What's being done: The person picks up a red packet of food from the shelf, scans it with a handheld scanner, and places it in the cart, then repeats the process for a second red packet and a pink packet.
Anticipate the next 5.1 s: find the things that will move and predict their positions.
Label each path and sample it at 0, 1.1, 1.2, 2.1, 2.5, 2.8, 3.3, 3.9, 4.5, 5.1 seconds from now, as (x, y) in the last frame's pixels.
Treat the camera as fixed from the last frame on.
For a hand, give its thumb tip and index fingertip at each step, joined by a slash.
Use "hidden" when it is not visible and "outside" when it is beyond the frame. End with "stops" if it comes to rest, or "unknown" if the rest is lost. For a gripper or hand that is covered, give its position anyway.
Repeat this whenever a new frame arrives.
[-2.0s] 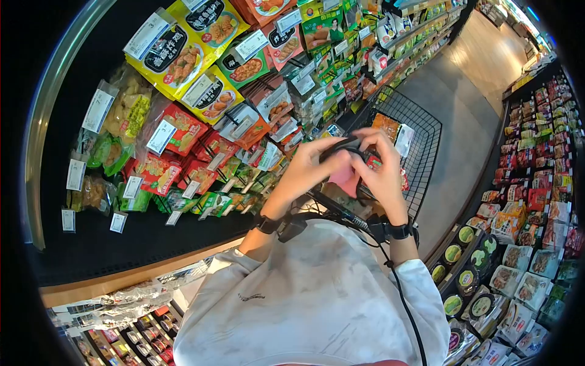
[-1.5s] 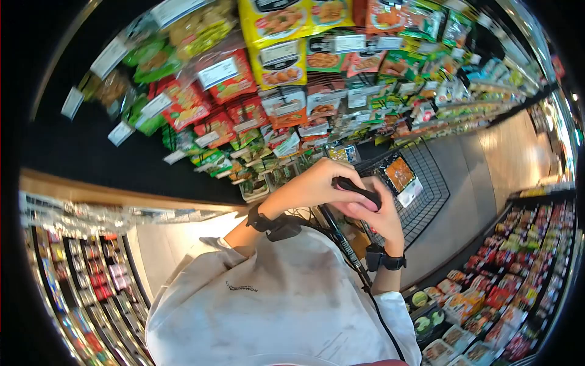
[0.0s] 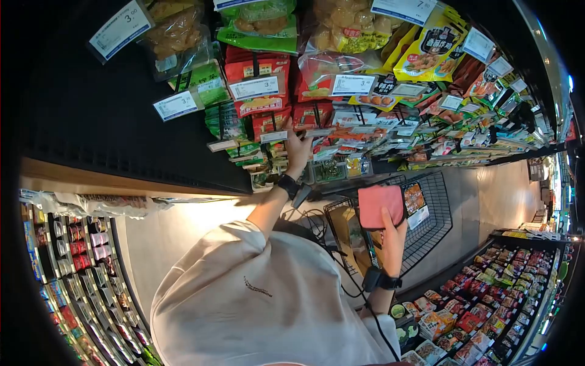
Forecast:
pink cloth with black trim: (380, 206) (395, 185) (385, 176) (438, 190) (450, 202) (442, 215) (421, 200) (424, 202) (450, 227) (456, 231)
red food packet: (311, 119) (322, 166) (328, 174) (400, 185) (424, 181) (430, 183) (402, 165) (392, 171) (422, 193) (429, 217)
left hand: (313, 130)/(294, 118) (316, 158)/(315, 152) (325, 165)/(327, 160) (420, 170)/(429, 172) (433, 171)/(439, 169) (446, 186)/(440, 151) (408, 174)/(422, 165) (405, 157)/(409, 155) (440, 180)/(439, 175) (449, 203)/(441, 200)
right hand: (385, 210)/(387, 203) (401, 188)/(397, 181) (382, 184)/(379, 178) (427, 200)/(441, 181) (432, 206)/(433, 199) (427, 215)/(427, 211) (409, 209)/(436, 180) (412, 208)/(436, 187) (441, 233)/(439, 222) (448, 237)/(447, 226)

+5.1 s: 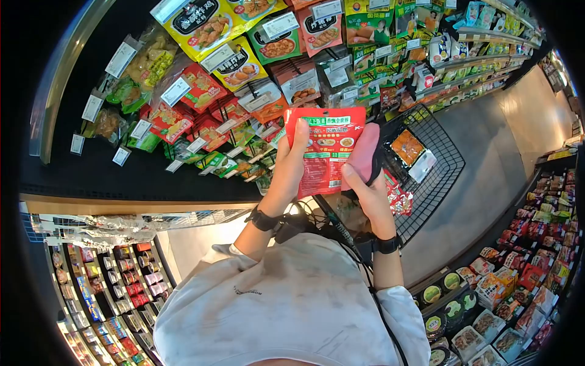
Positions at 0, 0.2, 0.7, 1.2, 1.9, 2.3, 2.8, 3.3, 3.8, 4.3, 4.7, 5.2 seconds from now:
pink cloth with black trim: (366, 154) (387, 143) (401, 190) (327, 188) (332, 188) (309, 160) (226, 155) (246, 131) (247, 134) (246, 132) (212, 146) (239, 145)
red food packet: (323, 151) (351, 140) (392, 183) (382, 168) stops
red food packet: hidden hidden hidden (229, 117) (228, 121) (245, 144) (238, 125) (234, 151) (235, 154) (225, 148) (228, 117) (239, 110)
left hand: (299, 121)/(313, 125) (313, 125)/(320, 118) (232, 133)/(241, 128) (228, 124)/(217, 123) (225, 131)/(215, 130) (237, 139)/(240, 140) (220, 136)/(237, 128) (234, 157)/(210, 120) (215, 157)/(225, 134) (200, 150)/(209, 129) (192, 133)/(215, 123) (211, 121)/(224, 109)
right hand: (346, 166)/(346, 153) (370, 153)/(372, 149) (397, 183)/(395, 189) (322, 194)/(326, 184) (325, 197)/(329, 193) (303, 163)/(315, 156) (223, 166)/(221, 141) (235, 146)/(242, 131) (235, 140)/(245, 126) (238, 134)/(252, 120) (206, 163)/(212, 139) (233, 166)/(233, 141)

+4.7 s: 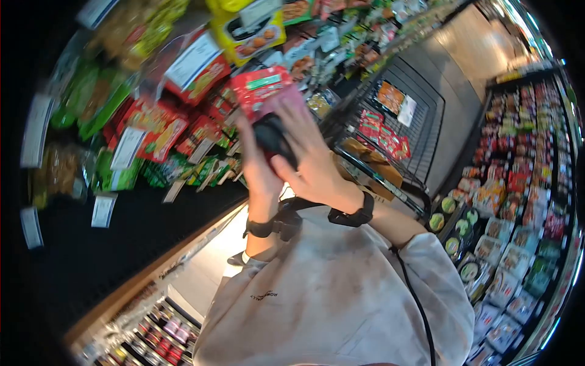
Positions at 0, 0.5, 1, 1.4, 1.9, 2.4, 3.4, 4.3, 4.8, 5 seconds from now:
pink cloth with black trim: (279, 133) (317, 121) (387, 111) (415, 133) (396, 128) (395, 124) (359, 116) (369, 130) (379, 128) (388, 126)
red food packet: (264, 94) (272, 84) (341, 110) (396, 119) (372, 108) (372, 108) (366, 106) (362, 127) (365, 116) (364, 118)
red food packet: hidden hidden hidden hidden (236, 99) (230, 107) (238, 108) (243, 120) (254, 126) (259, 133)
left hand: (235, 122)/(255, 103) (275, 95)/(265, 82) (341, 91)/(332, 87) (312, 98)/(306, 92) (246, 120)/(242, 119) (236, 122)/(232, 124) (234, 119)/(233, 120) (236, 118)/(231, 120) (244, 118)/(236, 123) (248, 125)/(242, 125)
right hand: (275, 160)/(274, 122) (318, 151)/(309, 118) (378, 117)/(372, 110) (412, 123)/(411, 122) (396, 127)/(393, 127) (396, 128)/(397, 123) (364, 119)/(362, 105) (371, 129)/(370, 118) (378, 123)/(378, 113) (391, 127)/(392, 123)

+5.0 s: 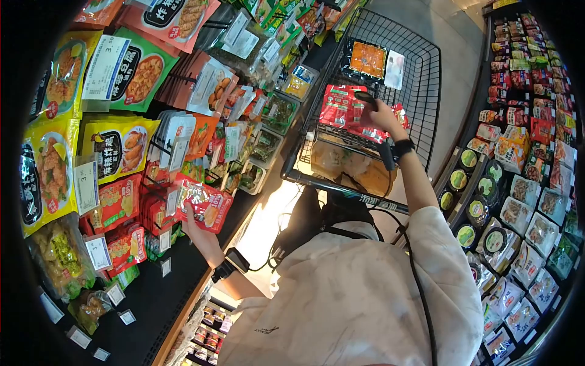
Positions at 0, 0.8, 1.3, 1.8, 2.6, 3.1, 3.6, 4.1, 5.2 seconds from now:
pink cloth with black trim: (366, 110) (391, 134) (376, 155) (277, 193) (185, 235) (198, 254) (187, 290) (173, 280) (402, 195)
red food packet: (203, 203) (218, 201) (213, 215) (214, 226) (212, 258) (205, 251) (179, 221) (181, 233) (331, 153)
left hand: (187, 206)/(186, 200) (204, 205)/(200, 195) (182, 225)/(194, 207) (179, 235)/(194, 218) (207, 270)/(181, 260) (183, 278)/(178, 244) (188, 268)/(178, 238) (158, 274)/(166, 242) (327, 213)/(319, 176)
right hand: (370, 111)/(370, 103) (403, 125)/(395, 131) (385, 147)/(382, 153) (278, 204)/(288, 168) (200, 251)/(192, 236) (200, 273)/(194, 232) (207, 300)/(175, 293) (189, 294)/(164, 277) (384, 205)/(372, 173)

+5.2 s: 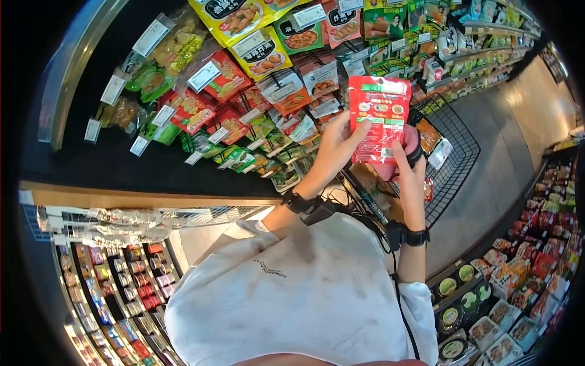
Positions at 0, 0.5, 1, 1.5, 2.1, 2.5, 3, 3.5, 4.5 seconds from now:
pink cloth with black trim: (406, 150) (445, 161) (410, 171) (420, 163) (412, 165) (402, 151) (392, 137) (322, 123) (347, 127)
red food packet: (378, 120) (435, 139) (392, 154) (386, 151) (386, 151) (386, 151) (386, 151) (386, 151) hidden
red food packet: hidden hidden hidden (251, 103) (251, 103) (250, 108) (257, 125) (288, 123) (377, 129)
left hand: (368, 123)/(371, 113) (341, 123)/(344, 115) (256, 131)/(263, 127) (251, 124)/(243, 115) (253, 108)/(243, 113) (254, 119)/(248, 123) (257, 130)/(257, 132) (287, 128)/(288, 120) (318, 225)/(324, 219)
right hand: (395, 143)/(394, 134) (445, 149)/(445, 150) (413, 165)/(415, 167) (424, 158)/(428, 161) (416, 158)/(420, 156) (406, 142)/(410, 141) (396, 129)/(402, 124) (321, 130)/(318, 132) (378, 135)/(387, 125)

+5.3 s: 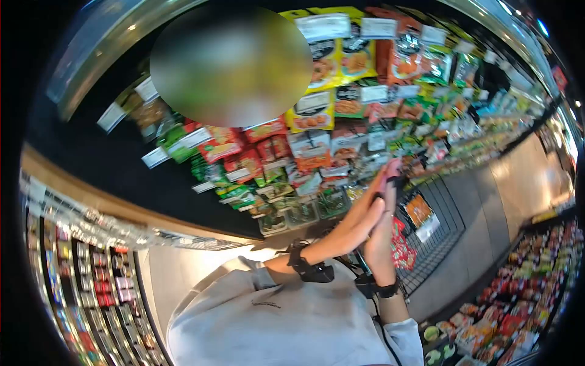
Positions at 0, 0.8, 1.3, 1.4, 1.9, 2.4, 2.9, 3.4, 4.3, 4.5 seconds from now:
pink cloth with black trim: (392, 177) (378, 199) (434, 227) (421, 230) (415, 228) (421, 238) (443, 232) (409, 233) (412, 225) (414, 229)
red food packet: (379, 183) (348, 173) (415, 205) (407, 196) (405, 197) (405, 218) (420, 225) (402, 218) (380, 221) (380, 221)
left hand: (383, 201)/(381, 169) (350, 174)/(356, 166) (422, 217)/(413, 188) (421, 212)/(418, 199) (408, 188)/(420, 192) (413, 202)/(415, 205) (378, 191)/(382, 189) (376, 286)/(396, 270) (284, 195)/(287, 196) (274, 175)/(266, 164)
right hand: (377, 207)/(389, 177) (364, 225)/(384, 194) (424, 237)/(439, 224) (410, 244)/(428, 226) (405, 246)/(418, 231) (416, 242)/(415, 229) (435, 232)/(433, 228) (407, 230)/(408, 231) (416, 222)/(422, 218) (418, 226)/(421, 222)

